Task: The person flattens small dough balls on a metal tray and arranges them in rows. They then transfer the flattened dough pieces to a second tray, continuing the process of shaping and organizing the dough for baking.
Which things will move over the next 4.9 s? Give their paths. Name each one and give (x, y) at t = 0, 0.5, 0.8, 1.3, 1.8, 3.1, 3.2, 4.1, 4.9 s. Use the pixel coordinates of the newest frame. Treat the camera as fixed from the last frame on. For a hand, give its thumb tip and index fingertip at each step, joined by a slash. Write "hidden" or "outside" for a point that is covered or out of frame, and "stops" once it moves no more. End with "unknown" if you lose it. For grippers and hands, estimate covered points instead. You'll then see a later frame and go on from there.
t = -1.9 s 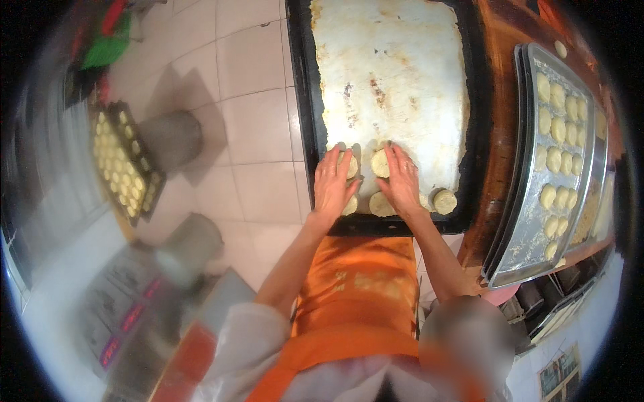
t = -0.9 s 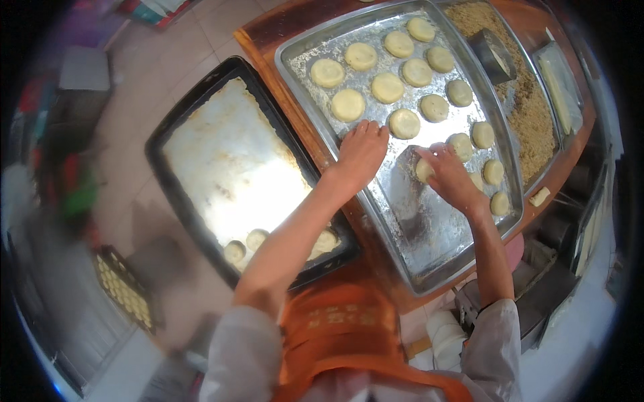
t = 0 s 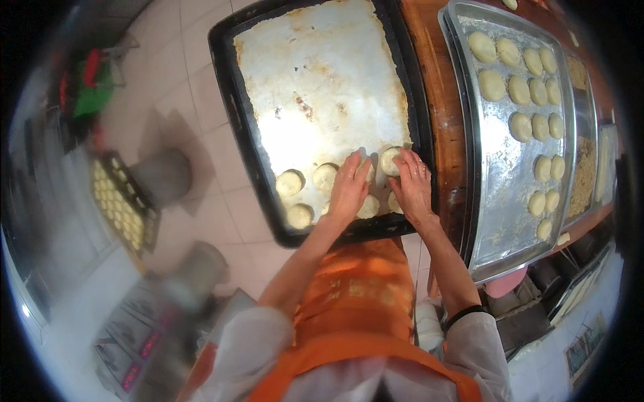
round dough piece: (536, 203) (536, 203) (535, 202) (520, 227) (404, 174) (276, 148) stops
round dough piece: (542, 168) (542, 168) (542, 168) (542, 168) (536, 177) (314, 139) stops
round dough piece: (520, 126) (520, 126) (520, 126) (520, 126) (520, 126) (520, 126) (520, 126) (486, 196) (355, 127)
round dough piece: (539, 127) (539, 127) (539, 127) (539, 127) (539, 127) (539, 127) (539, 127) (539, 127) (440, 149)
left hand: (364, 184)/(368, 159) (357, 187)/(365, 157) (392, 162)/(394, 137) (516, 215)/(517, 201) (412, 165)/(411, 157) (323, 158)/(324, 132) (320, 159)/(318, 130) (487, 164)/(496, 168) (364, 143)/(356, 114)
right hand: (392, 181)/(394, 157) (389, 185)/(394, 155) (528, 205)/(541, 187) (522, 234)/(526, 211) (539, 182)/(539, 163) (333, 151)/(337, 131) (343, 147)/(347, 124) (522, 166)/(527, 136) (448, 163)/(447, 133)

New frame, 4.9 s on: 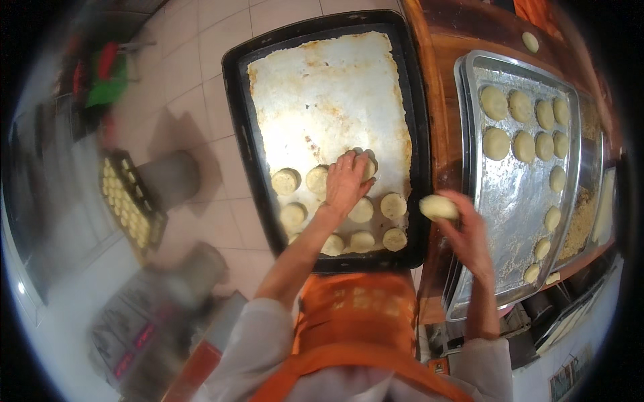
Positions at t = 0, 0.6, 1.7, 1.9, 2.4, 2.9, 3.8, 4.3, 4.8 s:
round dough piece: (438, 207) (386, 162) (396, 165) stops
round dough piece: (495, 143) (495, 143) (366, 166) (289, 140) (280, 144) stops
round dough piece: (523, 147) (523, 147) (520, 149) (521, 168) (345, 137) (308, 140) stops
round dough piece: (493, 103) (493, 103) (493, 103) (493, 103) (493, 103) (493, 103) (444, 196) (360, 126) (357, 127)
round dough piece: (520, 107) (520, 107) (520, 107) (520, 107) (520, 107) (520, 107) (520, 107) (525, 127) (396, 125)
left hand: (370, 181)/(366, 153) (391, 184)/(397, 154) (377, 163)/(368, 151) (304, 146)/(285, 123) (297, 152)/(275, 131) (328, 157)/(320, 125) (438, 159)/(462, 170) (365, 143)/(360, 111) (367, 141)/(356, 108)
right hand: (444, 217)/(448, 190) (455, 201)/(460, 183) (527, 161)/(528, 135) (528, 177)/(530, 156) (352, 151)/(351, 131) (394, 172)/(392, 156) (516, 141)/(521, 107) (526, 138)/(529, 126) (402, 153)/(403, 133)

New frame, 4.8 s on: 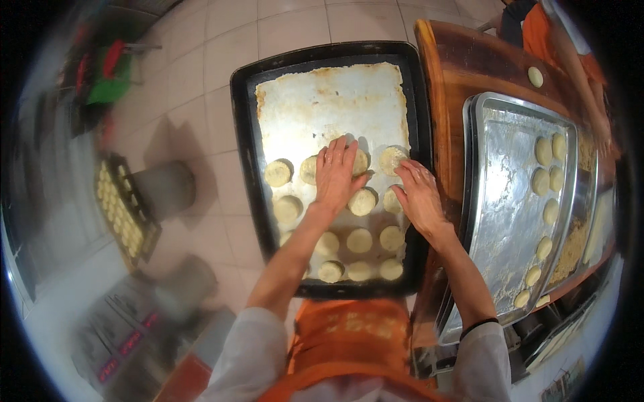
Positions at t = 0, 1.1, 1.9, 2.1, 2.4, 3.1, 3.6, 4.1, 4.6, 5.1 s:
round dough piece: (540, 181) (517, 225) (270, 139) stops
round dough piece: (543, 151) (543, 151) (533, 159) (415, 150) (267, 101) stops
round dough piece: (555, 178) (555, 178) (555, 178) (555, 178) (555, 178) (555, 178) (547, 179) (469, 229) (300, 90) (301, 87)
round dough piece: (558, 146) (558, 146) (558, 146) (558, 146) (558, 146) (558, 146) (558, 146) (553, 144) (551, 158) (379, 96)
left hand: (365, 174)/(356, 142) (451, 205)/(454, 192) (286, 147)/(268, 123) (289, 149)/(272, 125) (295, 148)/(275, 123) (275, 108)/(263, 90) (345, 135)/(336, 111) (452, 195)/(472, 204) (312, 103)/(295, 76) (318, 118)/(300, 89)
right hand: (399, 187)/(401, 169) (518, 227)/(519, 207) (532, 169)/(534, 150) (428, 159)/(424, 138) (291, 118)/(285, 98) (469, 194)/(473, 177) (547, 184)/(550, 167) (546, 153)/(551, 134) (553, 158)/(555, 145) (387, 110)/(383, 90)

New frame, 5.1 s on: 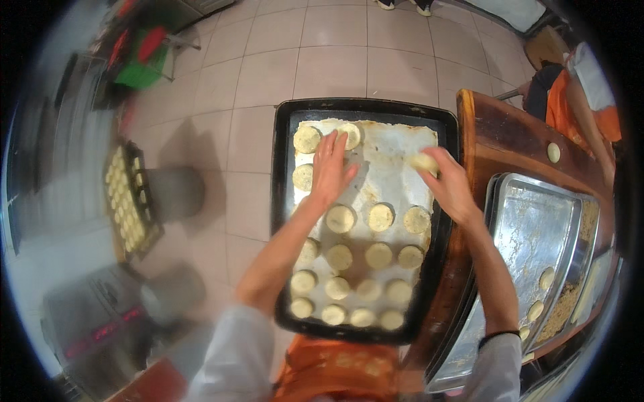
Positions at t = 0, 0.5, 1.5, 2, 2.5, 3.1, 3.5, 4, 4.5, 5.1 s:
round dough piece: (422, 163) (390, 139) stops
round dough piece: (546, 278) (546, 278) (446, 340) (353, 173) (349, 176) (342, 176) stops
round dough piece: (535, 311) (535, 311) (526, 303) (528, 317) (409, 191) (364, 168) (372, 172) (383, 179) stops
round dough piece: (523, 333) (523, 333) (523, 333) (523, 333) (523, 333) (523, 333) (512, 331) (472, 352) (434, 149) (421, 138)
left hand: (354, 166)/(343, 134) (347, 208)/(339, 183) (465, 309)/(472, 320) (356, 185)/(348, 154) (356, 189)/(349, 157) (383, 191)/(390, 168) (383, 191)/(386, 164) (480, 321)/(486, 316) (441, 157)/(431, 136) (378, 192)/(367, 170)
right hand: (423, 175)/(424, 156) (493, 218)/(498, 201) (523, 309)/(535, 293) (525, 317)/(534, 303) (408, 205)/(410, 185) (504, 302)/(509, 291) (510, 336)/(521, 325) (495, 359)/(508, 337) (499, 357)/(509, 343) (500, 349)/(508, 343)

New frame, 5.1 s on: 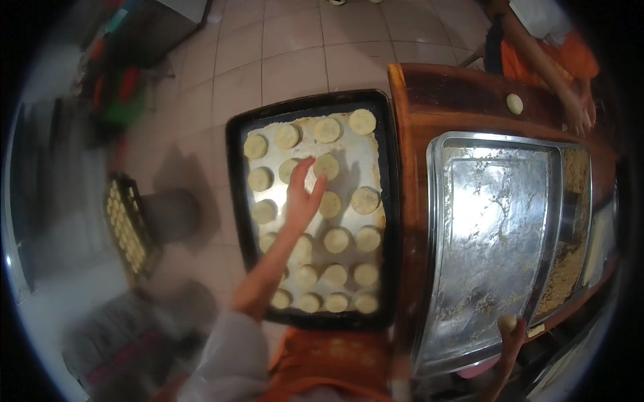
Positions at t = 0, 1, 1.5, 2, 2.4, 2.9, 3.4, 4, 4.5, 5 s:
black lined baking tray: (312, 207) (312, 207) (312, 207) (327, 206) (323, 208) (324, 209) (292, 238) (165, 237) (136, 222) (138, 216)
round dough piece: (362, 122) (383, 123) (390, 123) (390, 123) (390, 123) hidden hidden hidden hidden hidden
round dough piece: (508, 324) (390, 154) (389, 155) (391, 159) (391, 159) hidden hidden hidden hidden hidden
left hand: (328, 179)/(316, 161) (253, 273)/(247, 262) (269, 284)/(262, 272) (272, 284)/(267, 282) (268, 295)/(263, 295) (273, 283)/(268, 283) (249, 278)/(248, 279) (170, 289)/(172, 293) (156, 272)/(156, 277) (163, 266)/(164, 270)
right hand: (503, 330)/(511, 323) (384, 125)/(390, 107) (380, 159)/(397, 142) (404, 283)/(411, 273) (411, 273)/(421, 262) (423, 232)/(426, 229) (424, 254)/(428, 258) (222, 214)/(225, 218) (148, 173)/(147, 171) (142, 176)/(143, 173)

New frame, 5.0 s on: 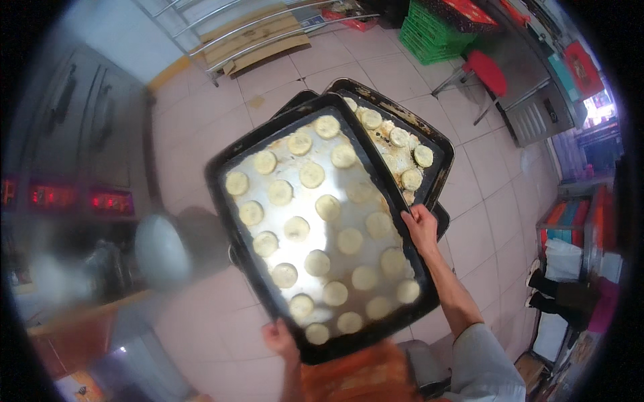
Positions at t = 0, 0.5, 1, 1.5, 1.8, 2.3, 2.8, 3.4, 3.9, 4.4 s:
black lined baking tray: (327, 227) (333, 204) (347, 209) stops
left hand: (280, 320)/(279, 329) (324, 308)/(324, 310) (272, 327)/(276, 324) (224, 322)/(228, 318) (264, 362)/(268, 355) outside outside outside outside outside
right hand: (404, 214)/(413, 218) (418, 184)/(423, 171) (424, 350)/(427, 345) outside outside outside outside outside outside outside

